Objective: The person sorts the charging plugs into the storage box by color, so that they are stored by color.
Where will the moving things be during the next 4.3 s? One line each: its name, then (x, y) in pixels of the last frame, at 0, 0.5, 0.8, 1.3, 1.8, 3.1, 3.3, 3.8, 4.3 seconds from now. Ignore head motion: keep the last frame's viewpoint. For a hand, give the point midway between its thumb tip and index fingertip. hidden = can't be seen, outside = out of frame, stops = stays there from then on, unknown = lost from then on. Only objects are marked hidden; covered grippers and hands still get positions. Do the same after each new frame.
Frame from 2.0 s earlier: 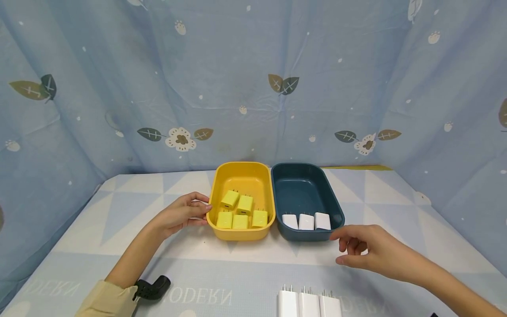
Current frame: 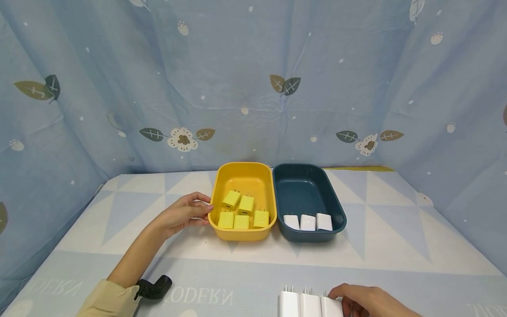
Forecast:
white charging plug: (332, 307) (332, 306) (333, 300) (330, 278) (326, 244) (302, 202) (297, 200) (293, 201) (288, 202)
right hand: outside (334, 313) (335, 304) (331, 279) (328, 249) (303, 203) (298, 201) (293, 200) (289, 201)

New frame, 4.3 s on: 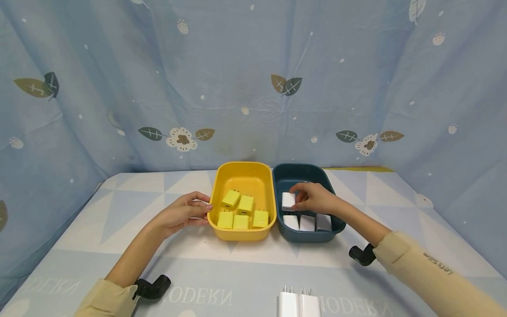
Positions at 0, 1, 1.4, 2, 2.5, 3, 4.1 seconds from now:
white charging plug: (309, 306) (309, 306) (309, 306) (309, 306) (309, 306) (312, 307) (320, 275)
right hand: (289, 201) (299, 210) (305, 228) (311, 268) (311, 305) (313, 316) (320, 278)

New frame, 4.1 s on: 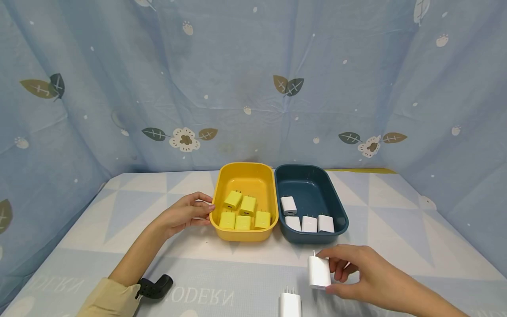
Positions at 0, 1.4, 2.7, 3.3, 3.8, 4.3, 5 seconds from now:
white charging plug: (319, 272) (314, 203) (303, 206) stops
right hand: (318, 274) (316, 204) (305, 203) (309, 205) (306, 226) (300, 264) (293, 312)

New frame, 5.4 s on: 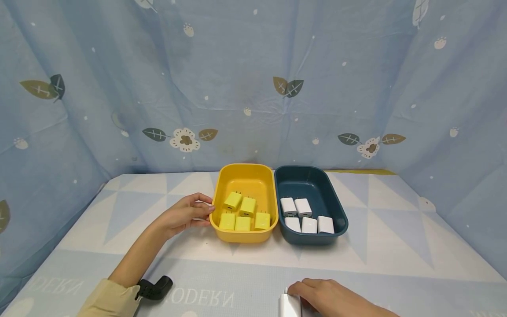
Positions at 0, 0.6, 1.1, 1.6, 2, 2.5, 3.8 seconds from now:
white charging plug: (290, 306) (291, 304) (301, 288) (313, 255) (322, 230) (325, 208) (319, 207)
right hand: (290, 316) (289, 313) (299, 293) (313, 258) (323, 232) (326, 211) (322, 202)

